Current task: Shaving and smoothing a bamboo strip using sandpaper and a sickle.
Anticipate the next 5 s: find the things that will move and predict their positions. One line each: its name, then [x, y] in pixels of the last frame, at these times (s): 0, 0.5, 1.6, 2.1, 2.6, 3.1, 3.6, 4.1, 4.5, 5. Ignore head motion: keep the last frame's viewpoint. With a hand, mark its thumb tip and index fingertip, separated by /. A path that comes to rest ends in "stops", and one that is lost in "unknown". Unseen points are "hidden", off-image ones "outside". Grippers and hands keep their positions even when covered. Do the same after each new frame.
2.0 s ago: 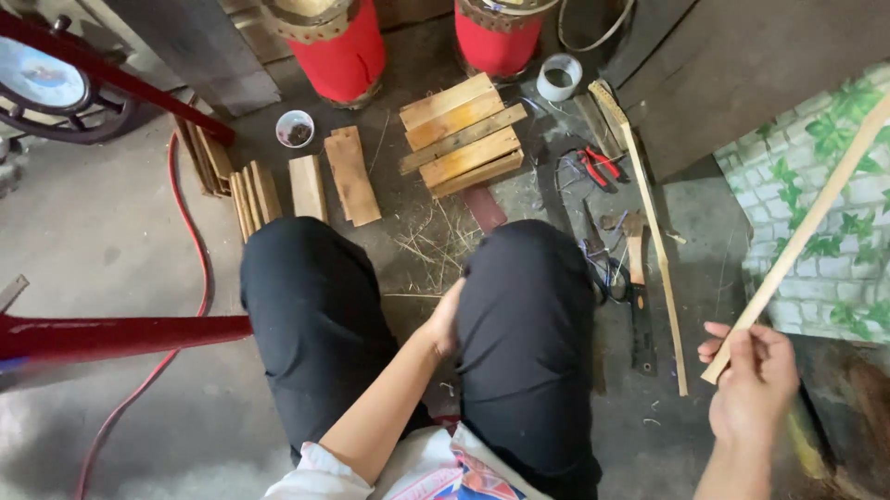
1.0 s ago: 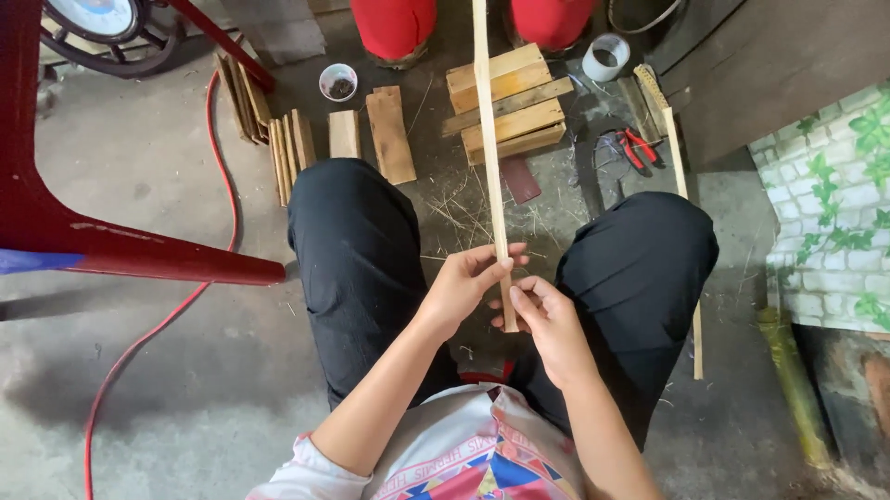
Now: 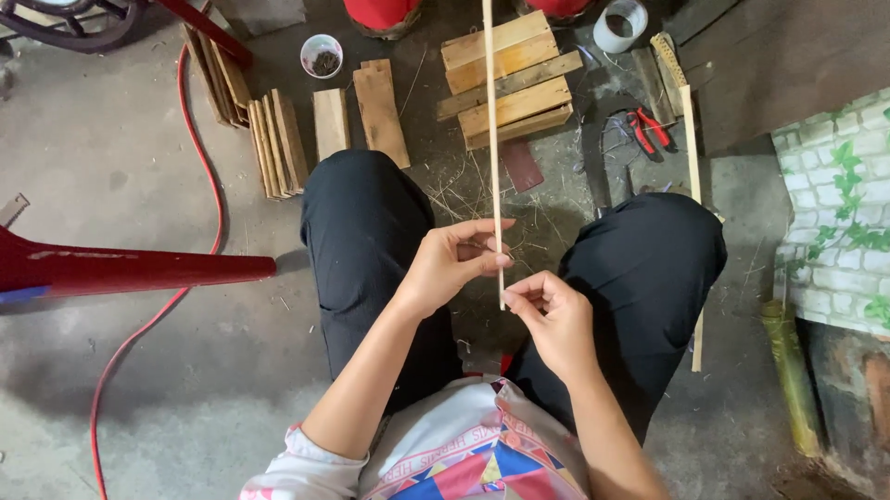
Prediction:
long pale bamboo strip: [492, 125] [445, 114] [353, 64] [422, 52] [409, 62] [406, 93] [410, 68] [391, 77] [278, 119] [302, 239]
curved sickle with wooden handle: [598, 183] [598, 183] [598, 183] [687, 182] [573, 262] [516, 327] [507, 313] [589, 275] [571, 315] [543, 333]
left hand: [511, 261]/[510, 224] [496, 252]/[503, 214] [461, 261]/[467, 230] [439, 248]/[452, 245] [444, 134]/[461, 123] [446, 191]/[435, 220] [446, 204]/[447, 221] [427, 202]/[456, 190] [489, 237]/[493, 224] [508, 252]/[512, 252]
right hand: [504, 293]/[508, 293] [497, 286]/[497, 288] [609, 287]/[618, 291] [662, 298]/[691, 291] [626, 441]/[656, 420] [598, 402]/[620, 383] [478, 268]/[486, 287] [566, 238]/[577, 246] [560, 265]/[532, 268] [549, 256]/[468, 278]

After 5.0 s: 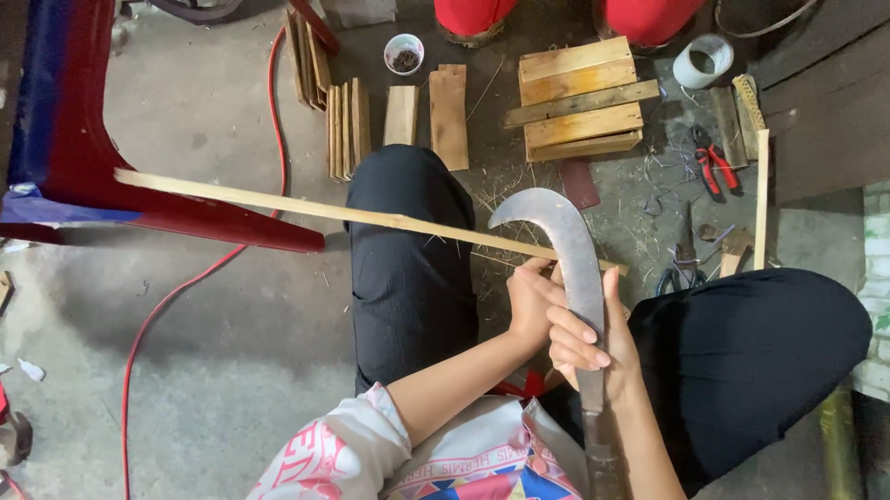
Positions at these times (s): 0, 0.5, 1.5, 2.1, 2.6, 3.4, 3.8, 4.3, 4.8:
long pale bamboo strip: [364, 217] [374, 227] [487, 106] [456, 174] [466, 234] [560, 254] [569, 248] [562, 239] [596, 235]
curved sickle with wooden handle: [590, 347] [569, 343] [573, 318] [597, 337] [694, 326] [539, 288] [527, 275] [529, 272] [513, 264]
left hand: [561, 263]/[565, 264] [556, 273]/[559, 274] [514, 237]/[505, 169] [491, 213]/[497, 201] [456, 233]/[444, 236] [473, 288]/[470, 275] [498, 295]/[466, 304] [496, 273]/[496, 290] [489, 272]/[475, 291]
right hand: [614, 268]/[527, 276] [595, 262]/[513, 260] [580, 234]/[564, 289] [580, 242]/[568, 301] [684, 287]/[613, 250] [532, 287]/[518, 280] [528, 288]/[521, 266] [530, 280]/[514, 279] [503, 315]/[526, 274]

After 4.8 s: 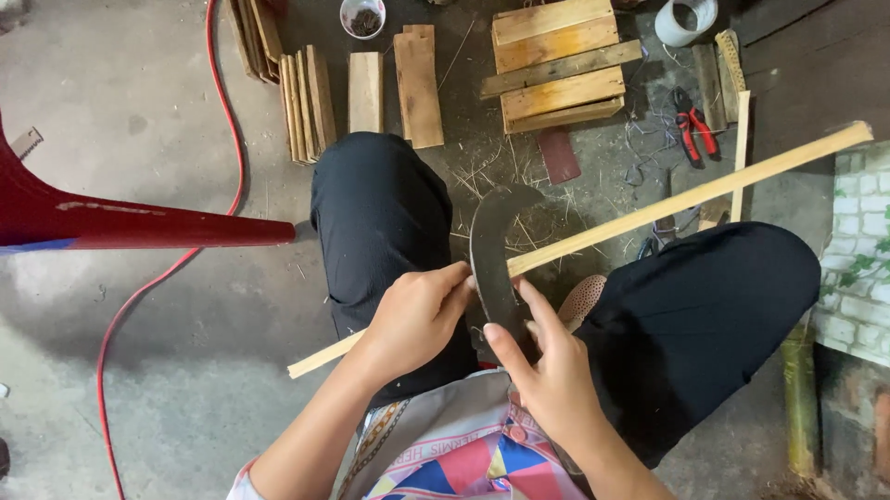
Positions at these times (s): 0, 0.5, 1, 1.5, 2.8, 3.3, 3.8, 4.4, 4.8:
long pale bamboo strip: [584, 239] [591, 250] [602, 264] [597, 264] [603, 298] [607, 299] [605, 303] [563, 301] [570, 284]
curved sickle with wooden handle: [509, 333] [498, 344] [486, 352] [481, 351] [476, 375] [473, 378] [470, 391] [471, 382] [458, 383]
left hand: [474, 282]/[460, 301] [452, 302]/[457, 310] [449, 308]/[441, 328] [451, 308]/[446, 322] [444, 338]/[445, 351] [447, 335]/[449, 354] [422, 361]/[427, 374] [427, 350]/[424, 376] [412, 350]/[416, 372]
right hand: [491, 331]/[511, 279] [474, 356]/[504, 292] [464, 370]/[499, 306] [463, 366]/[495, 289] [458, 393]/[492, 310] [458, 404]/[490, 321] [452, 416]/[484, 333] [448, 401]/[490, 331] [442, 415]/[482, 342]

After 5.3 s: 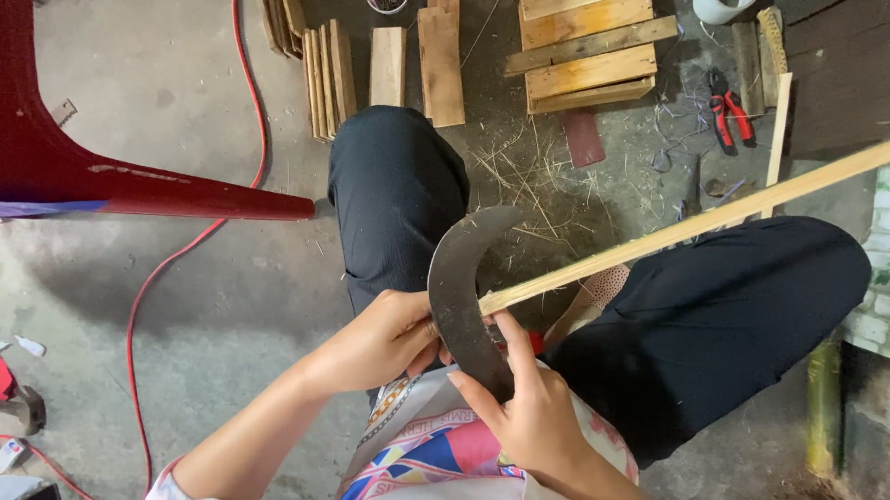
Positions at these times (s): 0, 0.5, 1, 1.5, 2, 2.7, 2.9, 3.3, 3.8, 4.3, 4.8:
long pale bamboo strip: [605, 260] [599, 279] [505, 279] [560, 239] [566, 261] [574, 285] [573, 285] [608, 288] [616, 288] [603, 283] [554, 264]
curved sickle with wooden handle: [476, 357] [466, 364] [552, 320] [505, 338] [495, 340] [483, 349] [482, 349] [482, 352] [475, 361] [480, 357] [526, 337]
left hand: [440, 320]/[448, 347] [430, 329]/[419, 358] [405, 321]/[431, 341] [461, 294]/[486, 290] [455, 310]/[475, 321] [437, 320]/[463, 331] [446, 319]/[457, 329] [447, 325]/[450, 340] [444, 340]/[449, 354] [441, 331]/[450, 352] [420, 325]/[421, 353]
right hand: [456, 381]/[495, 310] [449, 385]/[493, 311] [527, 336]/[578, 275] [484, 360]/[526, 284] [476, 363]/[520, 291] [462, 373]/[511, 284] [461, 373]/[509, 285] [463, 377]/[510, 295] [459, 387]/[507, 307] [460, 375]/[509, 297] [495, 349]/[559, 282]

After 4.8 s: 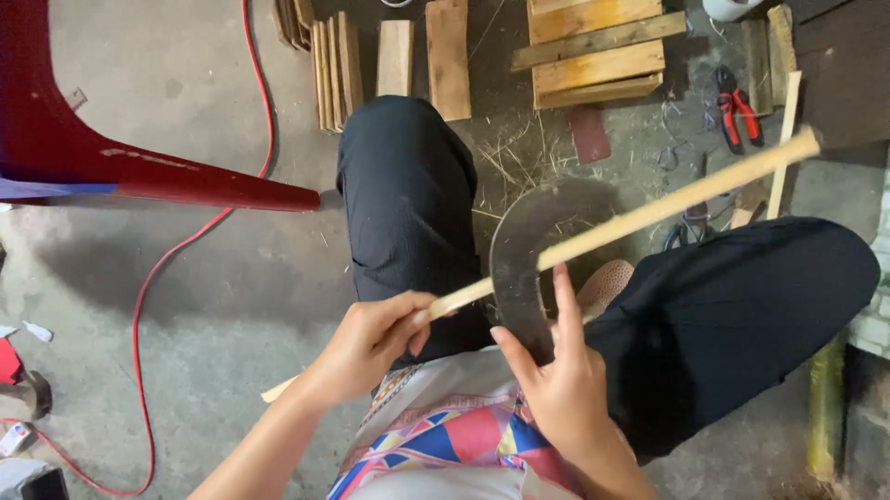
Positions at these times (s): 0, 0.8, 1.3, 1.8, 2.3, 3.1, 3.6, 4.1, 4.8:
long pale bamboo strip: [556, 254] [569, 254] [583, 253] [593, 257] [531, 267] [523, 246] [599, 230] stops
curved sickle with wooden handle: [527, 326] [490, 335] [484, 338] [486, 339] [584, 315] [552, 321] [552, 326] [571, 322] [568, 327]
left hand: [423, 312]/[423, 340] [447, 308]/[467, 325] [440, 315]/[464, 330] [451, 313]/[471, 332] [435, 299]/[428, 328] [479, 275]/[486, 239] [500, 292]/[488, 242] [495, 294]/[476, 302] [496, 289]/[491, 263]
right hand: [496, 338]/[561, 272] [473, 354]/[514, 283] [462, 369]/[515, 290] [465, 366]/[519, 281] [554, 317]/[615, 255] [537, 321]/[523, 256] [546, 304]/[519, 244] [571, 305]/[534, 242] [560, 300]/[531, 241]

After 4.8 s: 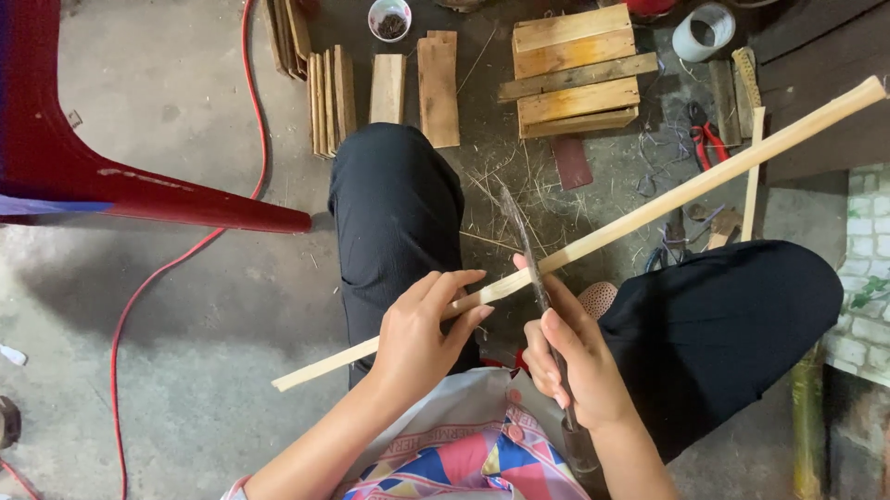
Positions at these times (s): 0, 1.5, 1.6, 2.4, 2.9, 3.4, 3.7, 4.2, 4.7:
long pale bamboo strip: [584, 246] [546, 260] [541, 265] [573, 273] [581, 287] [542, 294] [549, 286] [586, 267] [588, 279]
curved sickle with wooden handle: [553, 340] [496, 348] [494, 348] [477, 356] [474, 367] [468, 368] [473, 357] [480, 343] [477, 345]
left hand: [484, 305]/[479, 280] [454, 316]/[460, 306] [455, 315]/[461, 305] [438, 323]/[445, 325] [416, 334]/[433, 345] [417, 340]/[415, 361] [433, 329]/[432, 347] [436, 306]/[451, 309] [435, 311]/[448, 320]
right hand: [545, 313]/[517, 258] [480, 358]/[513, 290] [480, 360]/[513, 293] [466, 374]/[499, 304] [462, 385]/[495, 306] [457, 384]/[500, 304] [464, 369]/[502, 289] [461, 356]/[505, 275] [459, 363]/[499, 281]

